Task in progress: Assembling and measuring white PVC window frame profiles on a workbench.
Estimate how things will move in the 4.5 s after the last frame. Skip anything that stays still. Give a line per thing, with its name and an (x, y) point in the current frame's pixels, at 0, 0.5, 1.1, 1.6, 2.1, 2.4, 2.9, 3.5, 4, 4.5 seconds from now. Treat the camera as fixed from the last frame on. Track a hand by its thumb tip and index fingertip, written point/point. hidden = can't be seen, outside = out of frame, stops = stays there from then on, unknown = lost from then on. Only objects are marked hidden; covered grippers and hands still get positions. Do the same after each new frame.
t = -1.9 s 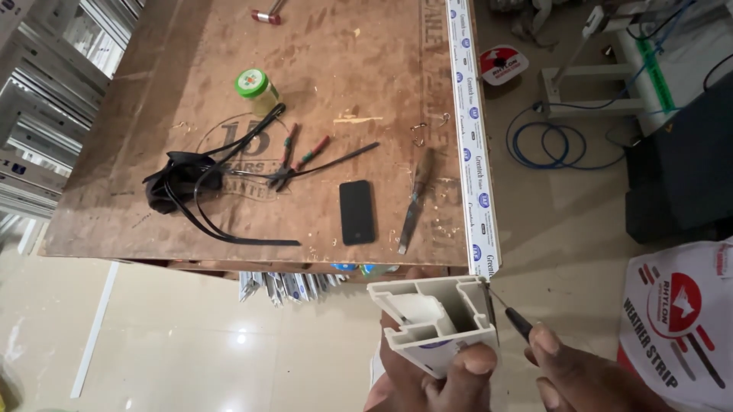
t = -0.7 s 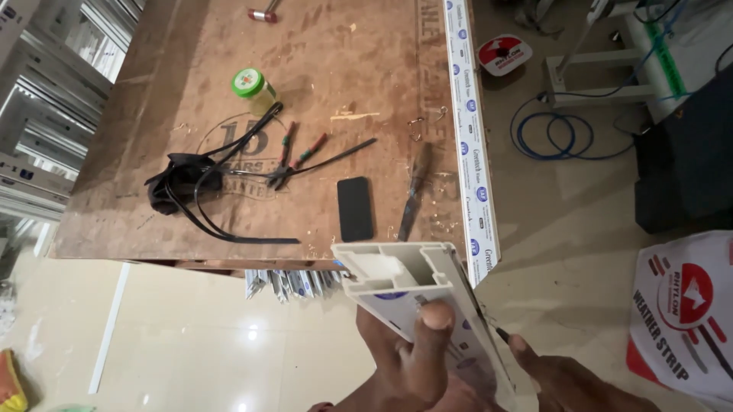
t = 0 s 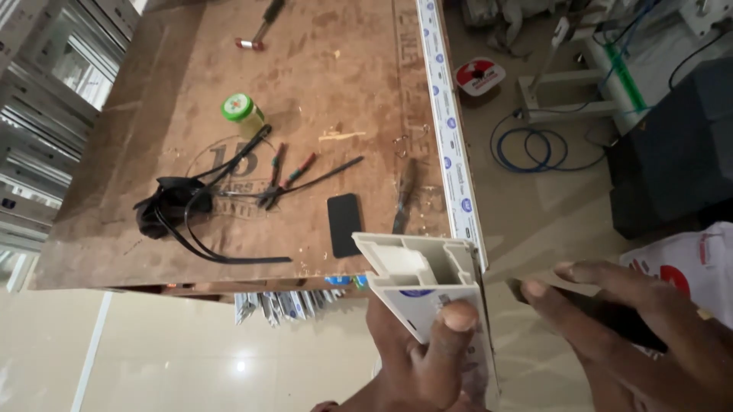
white hollow PVC profile with mitred end: (426, 292) (438, 293) (414, 293) (413, 295) (409, 301) (435, 289) (496, 306) (481, 301) (469, 300) (475, 299)
black-handled hand tool with orange end: (596, 311) (572, 300) (532, 355) (547, 316) (535, 338) (567, 349) (655, 322) (642, 322) (574, 372) (618, 337)
left hand: (463, 320)/(444, 278) (475, 323)/(455, 263) (454, 317)/(405, 275) (467, 349)/(434, 289) (445, 343)/(429, 308) (479, 345)/(452, 295) (524, 347)/(505, 295) (504, 344)/(493, 289) (484, 337)/(487, 289) (494, 338)/(484, 285)
right hand: (566, 347)/(539, 297) (553, 325)/(520, 289) (522, 360)/(493, 331) (537, 362)/(507, 309) (525, 365)/(492, 327) (547, 374)/(521, 339) (603, 348)/(588, 314) (606, 350)/(571, 310) (570, 384)/(533, 353) (594, 353)/(549, 328)

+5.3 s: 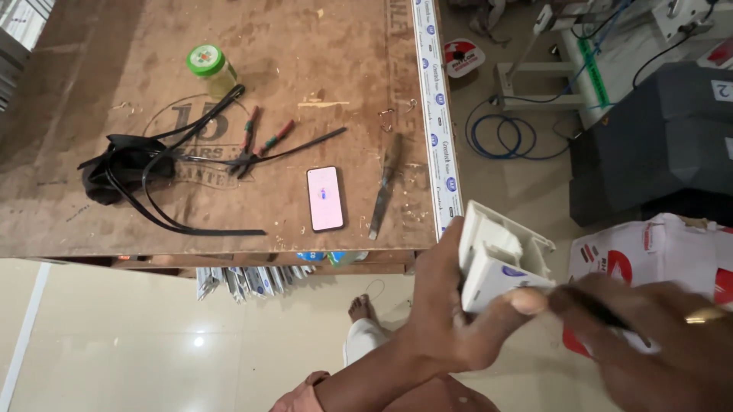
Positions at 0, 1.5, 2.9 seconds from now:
white hollow PVC profile with mitred end: (504, 259) (488, 238) (459, 217)
black-handled hand tool with orange end: (607, 315) (605, 315) (532, 336)
left hand: (535, 300)/(510, 256) (512, 277)/(503, 240) (491, 238)/(477, 210)
right hand: (598, 332)/(553, 300) (575, 335)/(547, 308) (508, 339)/(489, 312)

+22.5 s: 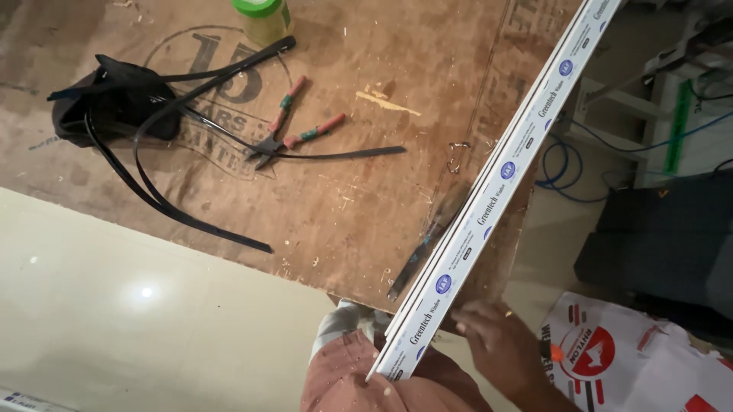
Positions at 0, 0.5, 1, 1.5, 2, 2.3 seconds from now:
black-handled hand tool with orange end: (510, 341) (504, 352) (475, 340) (475, 336) (483, 334) (489, 326)
black smartphone: hidden hidden (357, 285) (370, 278) (347, 265) (342, 254)
right hand: (469, 322)/(459, 309) (457, 339)/(451, 324) (451, 335)/(451, 318) (457, 333)/(451, 314) (463, 329)/(461, 312) (465, 320)/(463, 301)

